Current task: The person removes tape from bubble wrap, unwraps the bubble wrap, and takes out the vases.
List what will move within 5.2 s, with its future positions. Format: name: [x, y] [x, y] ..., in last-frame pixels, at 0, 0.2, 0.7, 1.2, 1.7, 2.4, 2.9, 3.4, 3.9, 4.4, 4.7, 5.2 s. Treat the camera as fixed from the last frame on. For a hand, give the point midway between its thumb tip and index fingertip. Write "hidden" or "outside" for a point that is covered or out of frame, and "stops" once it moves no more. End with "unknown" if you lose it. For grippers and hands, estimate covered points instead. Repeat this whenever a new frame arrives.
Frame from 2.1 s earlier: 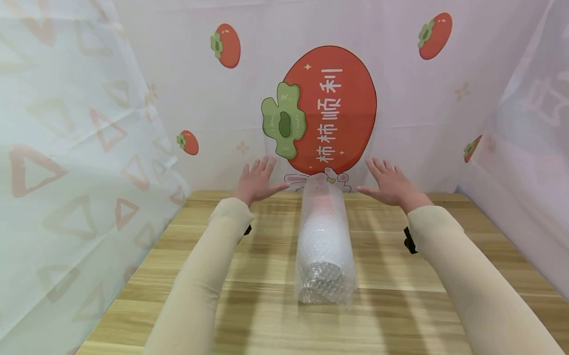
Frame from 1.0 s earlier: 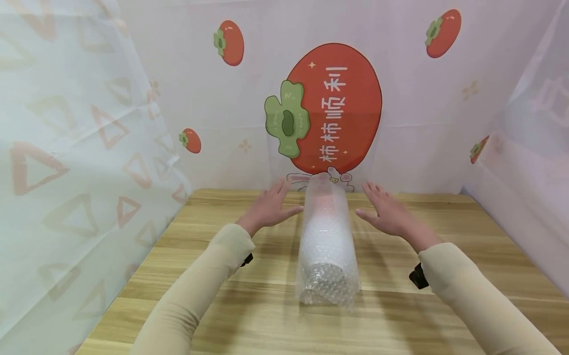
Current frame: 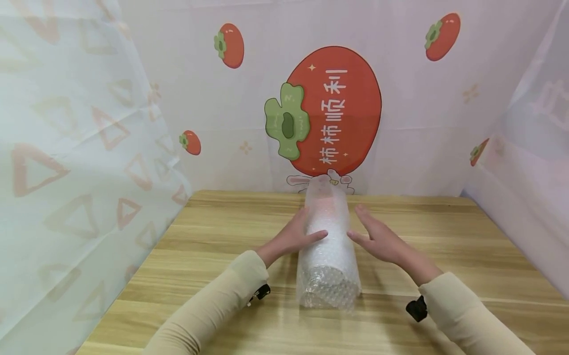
right hand: [349, 220] [346, 222] [340, 226] stops

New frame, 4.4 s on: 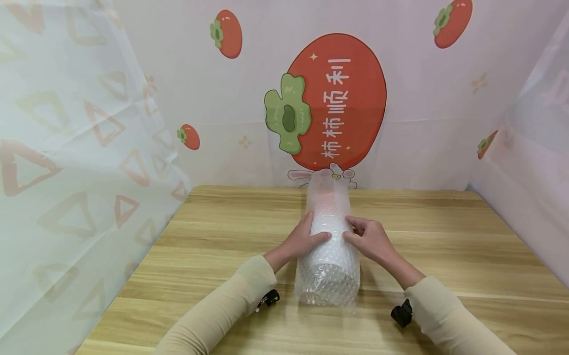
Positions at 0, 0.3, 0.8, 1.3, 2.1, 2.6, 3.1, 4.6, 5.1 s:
right hand: [343, 225] [343, 225] [343, 225] [343, 225] [341, 225] [341, 218] [341, 209] stops

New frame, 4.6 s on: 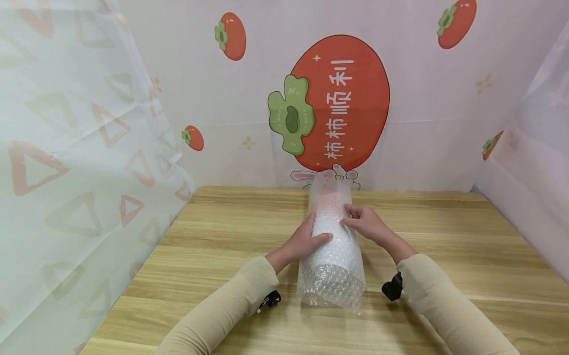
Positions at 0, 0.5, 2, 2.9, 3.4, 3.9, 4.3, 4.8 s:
right hand: [340, 213] [341, 213] [342, 210] [341, 200] [335, 202] stops

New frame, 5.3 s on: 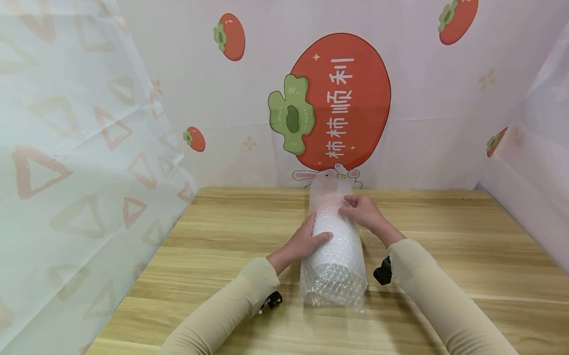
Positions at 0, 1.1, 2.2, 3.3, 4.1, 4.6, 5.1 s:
right hand: [339, 204] [339, 203] [340, 201] [343, 190] [337, 193] stops

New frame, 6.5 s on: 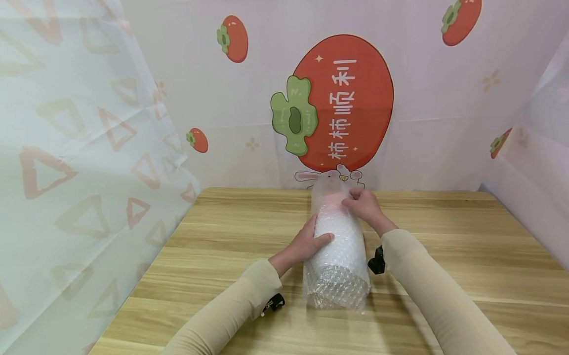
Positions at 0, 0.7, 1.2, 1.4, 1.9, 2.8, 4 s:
clear bubble wrap sheet: [336, 243] [337, 243] [339, 243] [340, 242] [345, 243] [349, 244] [350, 246]
right hand: [344, 197] [346, 195] [348, 194] [351, 194] [359, 197] [372, 211] [383, 230]

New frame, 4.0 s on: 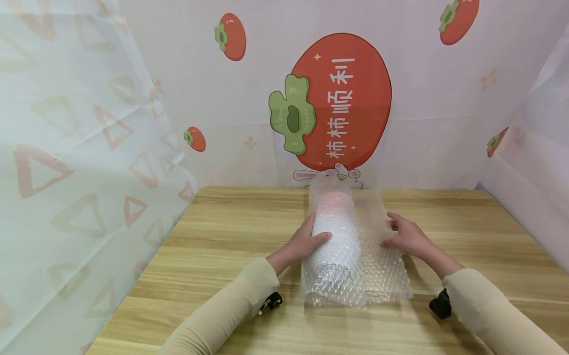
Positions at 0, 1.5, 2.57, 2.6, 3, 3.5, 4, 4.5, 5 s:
left hand: [317, 221] [318, 222] [318, 221] [318, 221] [318, 222] [318, 221] [320, 220] [326, 219] [343, 225]
right hand: [381, 229] [379, 240] [373, 254] stops

